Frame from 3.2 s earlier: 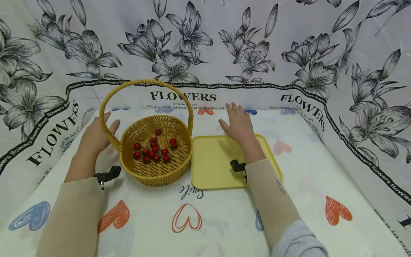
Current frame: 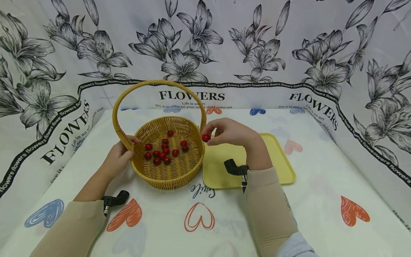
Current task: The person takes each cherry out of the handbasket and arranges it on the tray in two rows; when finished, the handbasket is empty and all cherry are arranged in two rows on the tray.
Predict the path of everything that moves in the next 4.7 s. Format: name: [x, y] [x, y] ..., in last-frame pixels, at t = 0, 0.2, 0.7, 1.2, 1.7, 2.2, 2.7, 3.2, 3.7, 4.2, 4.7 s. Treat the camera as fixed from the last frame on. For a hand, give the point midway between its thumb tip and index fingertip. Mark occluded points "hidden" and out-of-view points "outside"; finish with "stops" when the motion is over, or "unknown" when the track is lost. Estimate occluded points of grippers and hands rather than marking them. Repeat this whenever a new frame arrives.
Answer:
red cherry: [206, 138] [216, 132] [214, 131] [207, 139] stops
right hand: [200, 140] [210, 135] [208, 133] [203, 141] [204, 140] [210, 124] [209, 115] [188, 132] [170, 148] [173, 155] [167, 155]

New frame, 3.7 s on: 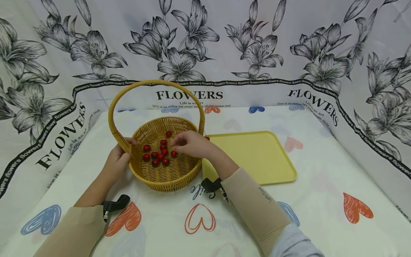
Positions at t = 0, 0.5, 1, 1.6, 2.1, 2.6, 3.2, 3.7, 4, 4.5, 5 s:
red cherry: [174, 154] [176, 155] [174, 150] [181, 135] [212, 116] [222, 122] [217, 132] [217, 134] stops
right hand: [168, 149] [171, 156] [165, 156] [173, 137] [204, 118] [215, 121] [212, 134] [211, 137] [212, 135] [212, 121] [204, 111]

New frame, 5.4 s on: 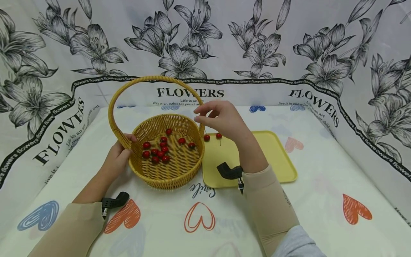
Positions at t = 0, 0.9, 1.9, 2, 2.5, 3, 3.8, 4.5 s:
red cherry: [165, 159] [165, 159] [165, 161] [165, 159] [170, 144] [191, 128] [231, 111] [232, 130]
right hand: [191, 117] [156, 159] [161, 168] [160, 166] [164, 146] [186, 130] [226, 112] [227, 132]

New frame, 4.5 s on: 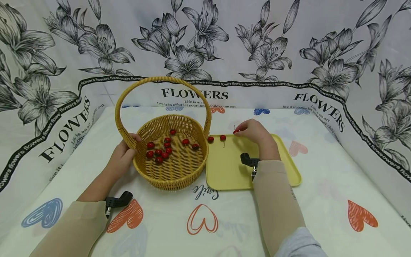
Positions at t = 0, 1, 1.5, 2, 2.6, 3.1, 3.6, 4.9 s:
dark red cherry: [195, 147] [195, 147] [195, 147] [195, 147] hidden hidden hidden [226, 115]
right hand: [231, 134] [230, 129] [223, 118] [206, 121] [179, 138] [184, 153] [184, 151] [222, 116]

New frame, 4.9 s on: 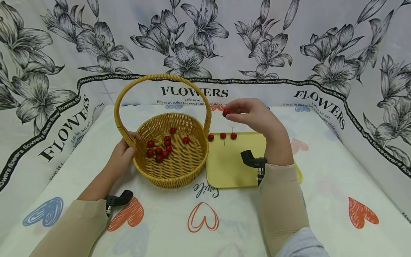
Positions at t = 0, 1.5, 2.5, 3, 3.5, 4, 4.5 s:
dark red cherry: [226, 113] [243, 135] stops
right hand: [222, 114] [240, 136] [238, 116] [217, 112] [182, 136] [176, 135] [180, 151]

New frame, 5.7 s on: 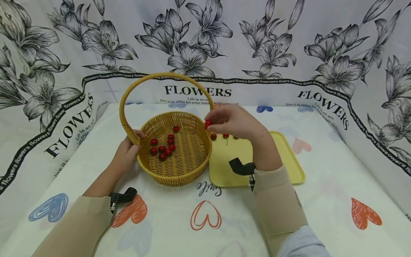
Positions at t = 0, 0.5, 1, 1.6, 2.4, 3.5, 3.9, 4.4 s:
red cherry: [208, 124] [241, 111] [257, 118] [259, 133] stops
right hand: [202, 125] [237, 112] [252, 118] [254, 133] [255, 122] [201, 125] [167, 147] [163, 154]

